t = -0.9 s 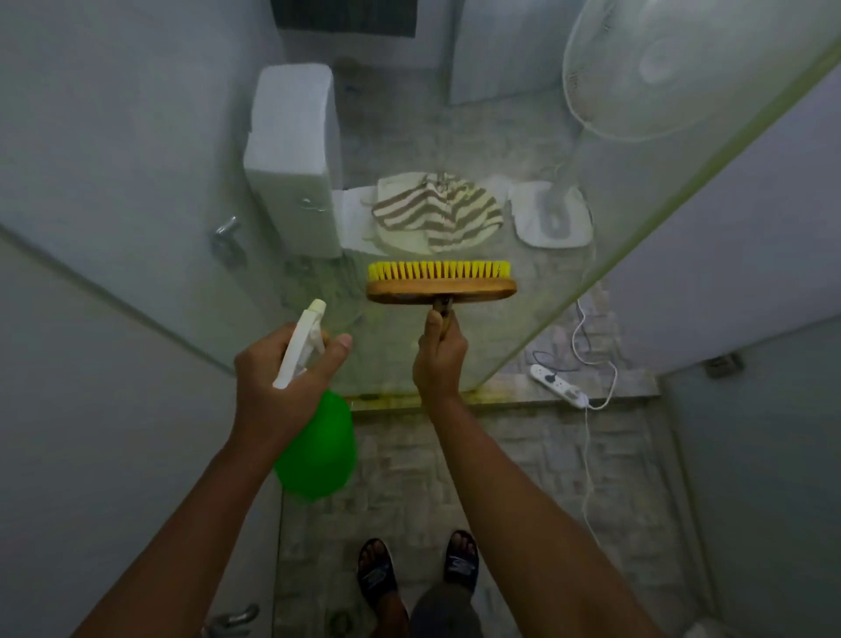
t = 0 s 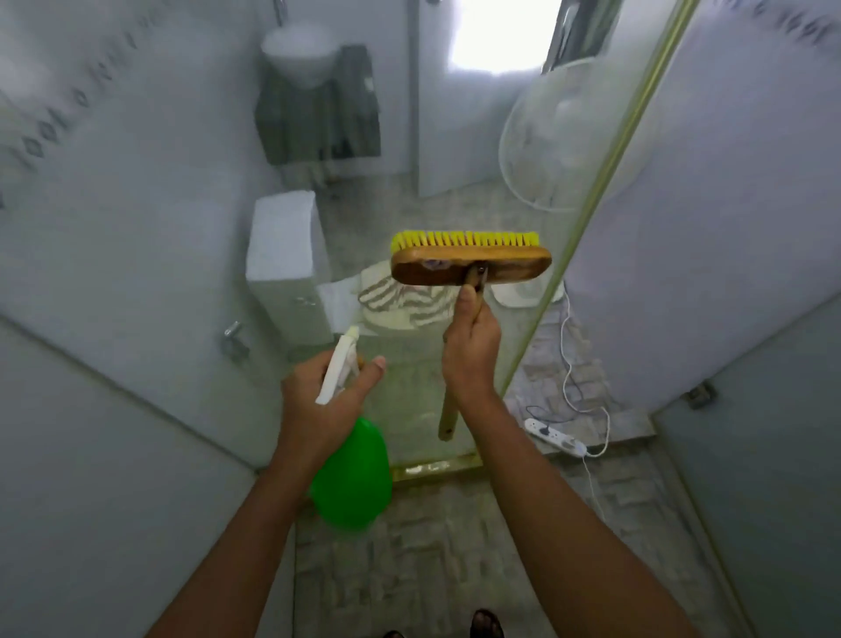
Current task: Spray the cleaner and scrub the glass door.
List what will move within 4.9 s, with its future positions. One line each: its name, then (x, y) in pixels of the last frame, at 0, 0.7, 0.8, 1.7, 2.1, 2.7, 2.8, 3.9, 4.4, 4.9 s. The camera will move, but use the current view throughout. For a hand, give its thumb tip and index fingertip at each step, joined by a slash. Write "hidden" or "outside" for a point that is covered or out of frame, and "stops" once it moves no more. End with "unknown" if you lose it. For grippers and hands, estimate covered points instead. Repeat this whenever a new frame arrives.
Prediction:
green spray bottle with white trigger: (350, 460) (310, 424) (303, 413) (262, 382) (352, 389) (380, 378) (372, 381) outside outside (12, 334)
wooden scrub brush with yellow bristles: (472, 272) outside (423, 126) (414, 253) outside (492, 289) (506, 244) hidden outside outside
left hand: (378, 362)/(364, 383) (337, 236)/(333, 301) (304, 241)/(310, 294) (263, 161)/(283, 216) (414, 173)/(403, 256) (427, 181)/(411, 234) (415, 174)/(398, 224) outside unknown
right hand: (468, 291)/(454, 322) (468, 20)/(439, 84) (413, 169)/(408, 192) (411, 273)/(403, 289) outside (493, 305)/(479, 322) (502, 261)/(485, 281) unknown

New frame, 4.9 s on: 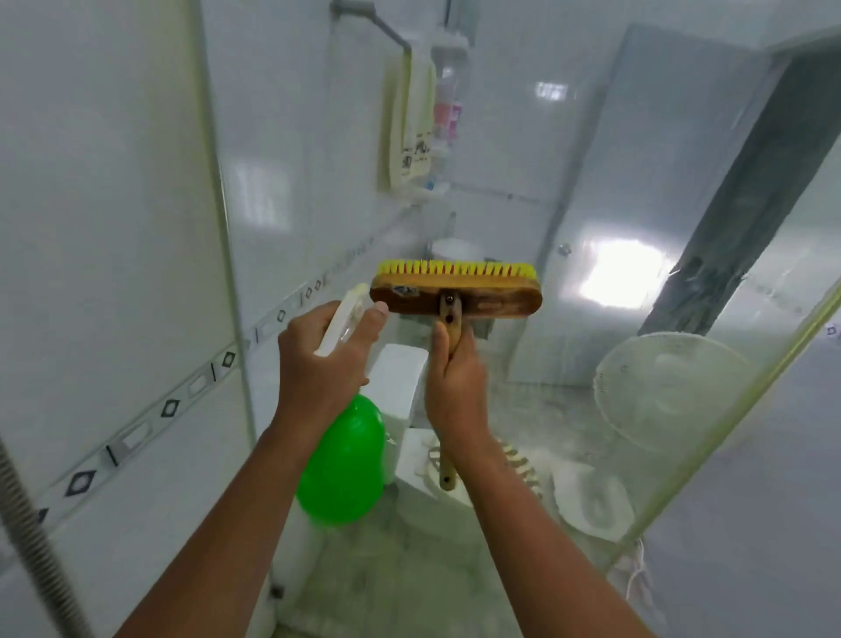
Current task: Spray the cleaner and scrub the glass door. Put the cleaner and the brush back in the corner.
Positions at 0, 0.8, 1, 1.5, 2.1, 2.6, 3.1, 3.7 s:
green spray bottle with white trigger: (343, 441) outside hidden hidden hidden hidden hidden hidden
wooden scrub brush with yellow bristles: (452, 303) outside outside hidden hidden hidden hidden hidden
left hand: (379, 298)/(372, 317) outside unknown
right hand: (439, 324)/(437, 319) outside outside unknown

